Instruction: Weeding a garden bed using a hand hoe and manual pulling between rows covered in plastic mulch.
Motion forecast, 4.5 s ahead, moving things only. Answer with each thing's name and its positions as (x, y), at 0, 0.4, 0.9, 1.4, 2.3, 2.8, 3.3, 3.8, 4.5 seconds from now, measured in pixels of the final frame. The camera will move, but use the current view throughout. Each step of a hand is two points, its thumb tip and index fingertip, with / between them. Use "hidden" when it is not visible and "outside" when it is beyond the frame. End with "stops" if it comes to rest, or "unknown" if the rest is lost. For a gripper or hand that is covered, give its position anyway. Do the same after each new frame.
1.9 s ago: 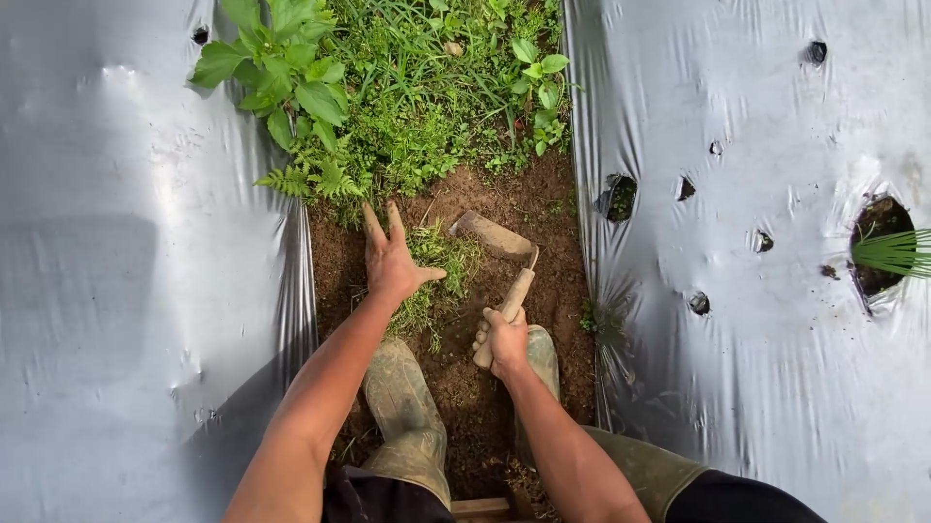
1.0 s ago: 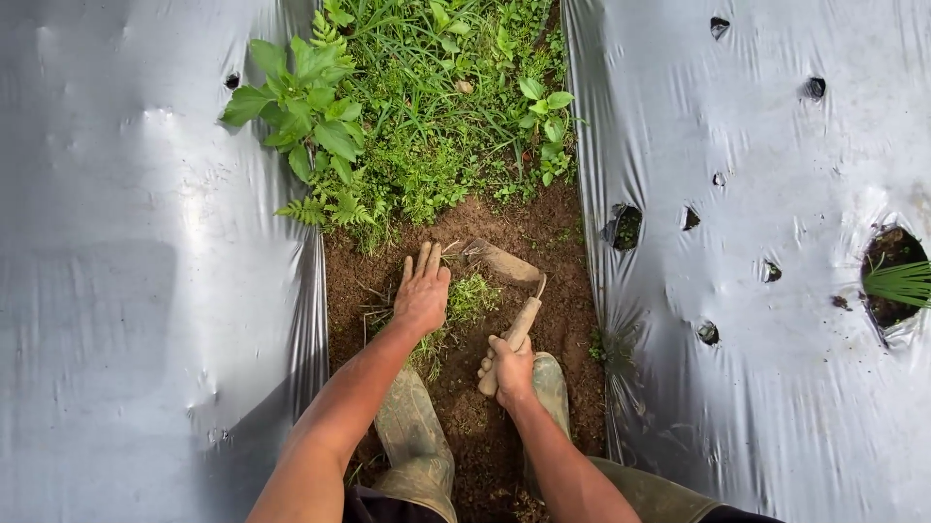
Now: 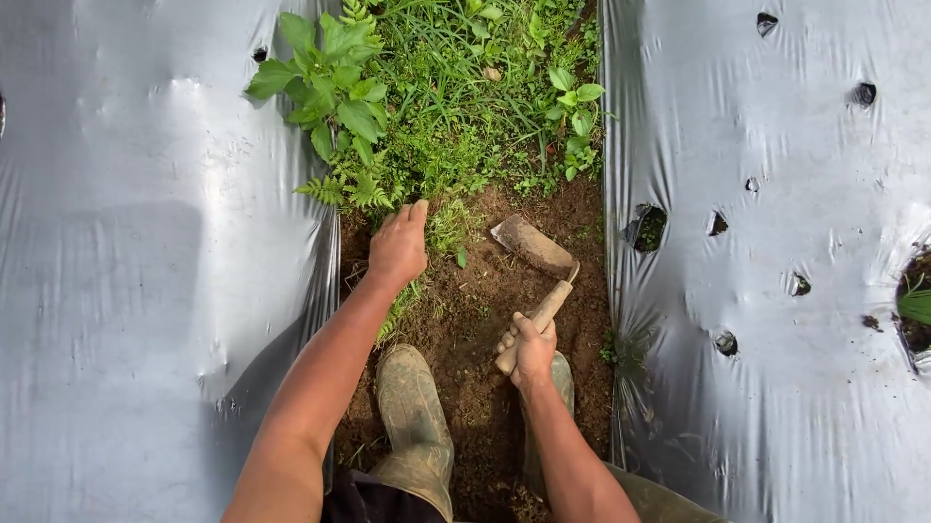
hand hoe with wooden handle: (556, 291) (557, 288) (557, 290) (556, 290) (537, 246) (526, 215) (516, 233) (532, 226) (528, 229)
bunch of pulled weeds: (425, 261) (447, 319) (434, 288) (436, 332) (429, 291) stops
left hand: (406, 246)/(423, 210) (432, 318)/(466, 295) (426, 299)/(410, 247) (450, 331)/(476, 304) (416, 287)/(438, 255) (416, 284)/(436, 255) (411, 285)/(434, 254) (413, 282)/(434, 249) (411, 277)/(431, 248)
right hand: (515, 317)/(526, 314) (516, 320)/(525, 315) (516, 321)/(524, 315) (513, 319)/(527, 315) (492, 267)/(508, 269) (482, 238)/(504, 241) (480, 268)/(491, 266) (494, 255)/(503, 255) (497, 268)/(507, 265)

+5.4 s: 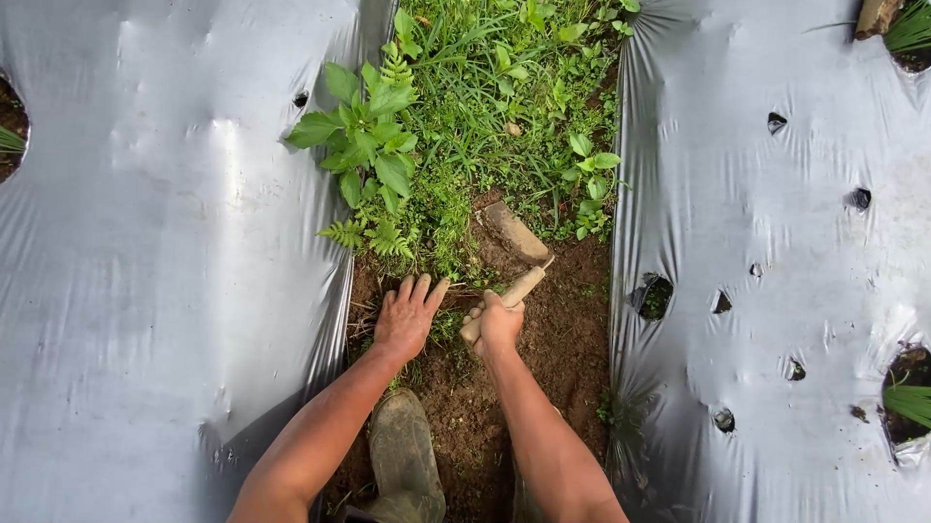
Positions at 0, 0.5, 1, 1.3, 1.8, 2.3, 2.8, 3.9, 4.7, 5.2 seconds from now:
hand hoe with wooden handle: (532, 273) (535, 249) (507, 251) (536, 257) (521, 285) (507, 277) (536, 300) (572, 306) stops
bunch of pulled weeds: (435, 325) (440, 328) (435, 328) (443, 326) (436, 321) (433, 331) (442, 345) (429, 340) (422, 349) (485, 348)
left hand: (419, 315)/(446, 282) (420, 319)/(448, 292) (419, 323)/(444, 295) (424, 320)/(450, 292) (421, 311)/(432, 292) (424, 320)/(438, 297) (421, 332)/(432, 317) (441, 340)/(394, 302) (434, 345)/(383, 323) (486, 347)/(427, 307)
right hand: (491, 293)/(492, 296) (491, 267)/(504, 270) (471, 282)/(481, 282) (494, 282)/(503, 285) (481, 313)/(490, 314) (469, 310)/(476, 308) (498, 337)/(509, 335) (497, 333)/(518, 294) (441, 340)/(445, 323) (534, 323)/(532, 307)

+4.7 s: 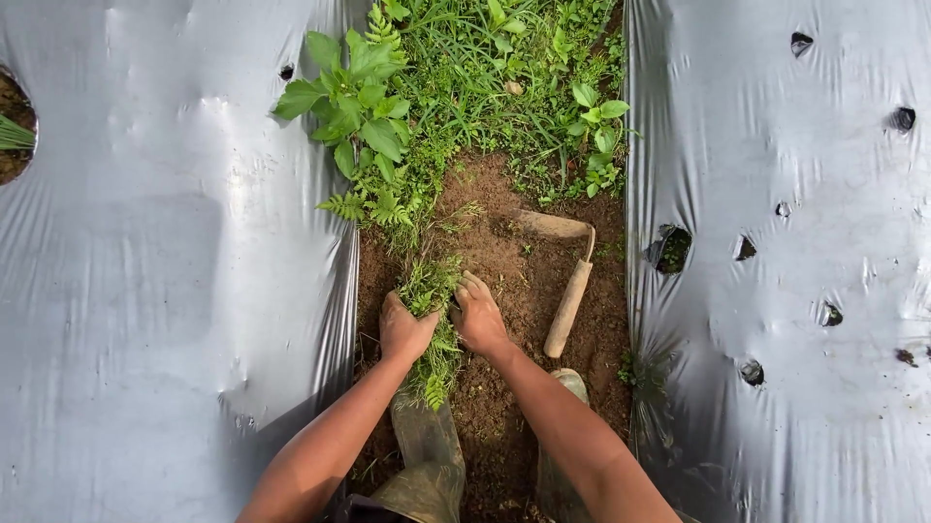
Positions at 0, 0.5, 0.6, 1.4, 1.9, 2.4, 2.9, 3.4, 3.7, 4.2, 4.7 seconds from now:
bunch of pulled weeds: (432, 320) (493, 313) (496, 314) (477, 311) (461, 304) (490, 252) (493, 180) (382, 208) (156, 306) outside outside
left hand: (441, 313)/(392, 296) (491, 311)/(432, 276) (467, 290)/(414, 273) (475, 290)/(440, 290) (466, 276)/(433, 284) (502, 227)/(455, 241) (526, 159)/(457, 168) (375, 213)/(325, 222) (65, 391)/(128, 349) outside outside
right hand: (452, 309)/(455, 293) (542, 285)/(540, 270) (548, 277)/(553, 257) (469, 307)/(495, 283) (456, 304)/(477, 294) (488, 264)/(500, 255) (491, 221)/(499, 207) (400, 255)/(419, 218) (143, 402)/(168, 357) outside outside

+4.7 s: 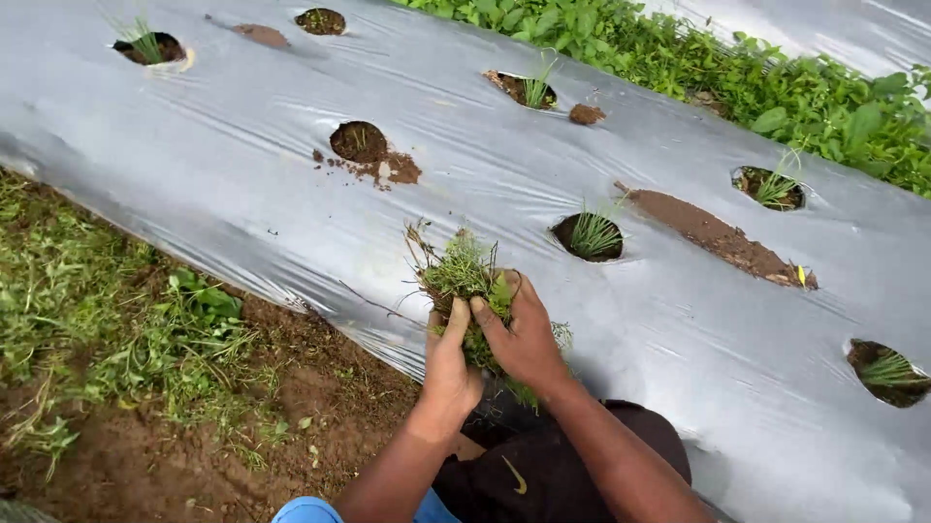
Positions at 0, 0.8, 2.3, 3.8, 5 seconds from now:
bunch of pulled weeds: (470, 291) (166, 399) (224, 386) hidden hidden
left hand: (462, 295)/(430, 316) (101, 427)/(140, 396) (307, 479)/(340, 440) (607, 289)/(611, 262) (603, 272)/(594, 239)
right hand: (477, 298)/(480, 279) (197, 415)/(126, 408) (341, 402)/(355, 384) (732, 457)/(735, 445) (611, 234)/(614, 231)

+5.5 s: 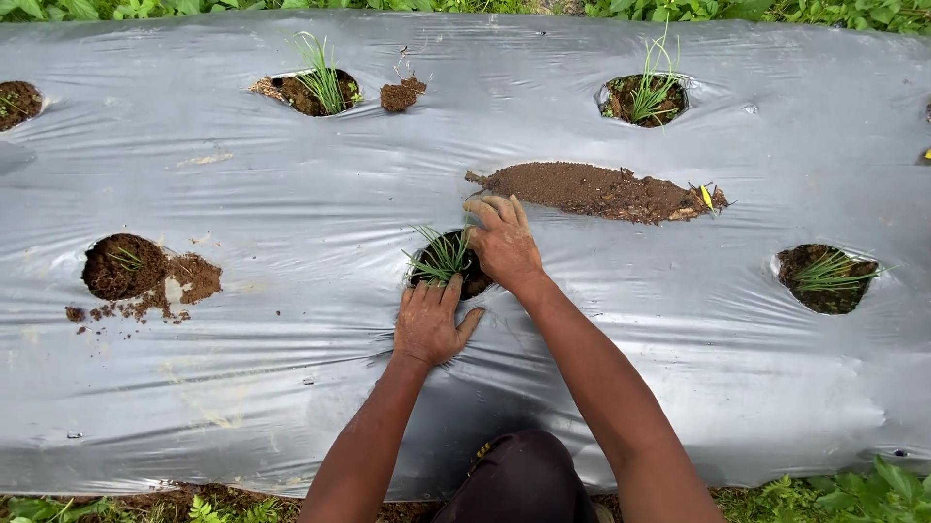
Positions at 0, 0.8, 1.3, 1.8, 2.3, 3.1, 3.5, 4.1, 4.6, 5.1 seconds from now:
left hand: (480, 310)/(457, 275) (482, 308)/(459, 276) (479, 308)/(463, 278) (477, 310)/(462, 279) (479, 307)/(462, 278) (477, 307)/(466, 287) (477, 307)/(466, 287) (477, 308)/(481, 291) (455, 298)/(444, 308) (583, 413)/(582, 413)
right hand: (467, 241)/(471, 236) (454, 239)/(455, 232) (479, 244)/(474, 239) (477, 241)/(481, 244) (484, 254)/(485, 247) (443, 256)/(442, 252) (452, 229)/(453, 225) (532, 427)/(517, 406) outside outside

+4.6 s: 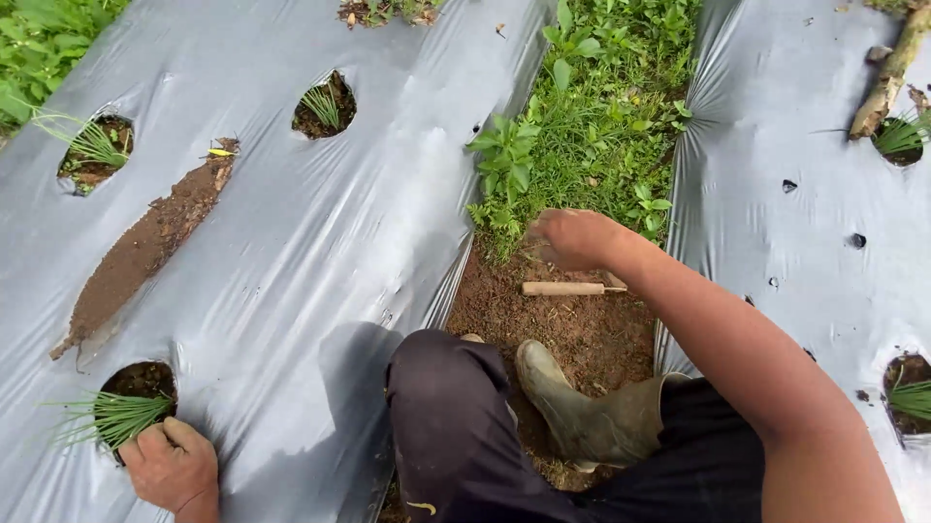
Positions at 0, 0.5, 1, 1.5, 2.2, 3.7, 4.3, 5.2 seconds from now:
hand hoe with wooden handle: (594, 289) (595, 286) (598, 291) (595, 287) (591, 262) (572, 252) (573, 245) (579, 267)
left hand: (160, 420)/(165, 435) (326, 344)/(323, 345) (426, 308)/(421, 286) (518, 285)/(515, 270) (499, 251)/(494, 254) (497, 247)/(497, 246) (493, 252)/(491, 253) (492, 257)/(496, 256)
right hand: (532, 253)/(523, 238) (588, 285)/(591, 282) (568, 294)/(569, 306) (559, 279)/(572, 305) (559, 276)/(561, 282) (547, 276)/(550, 282) (542, 263)/(544, 268) (546, 284)/(550, 290)

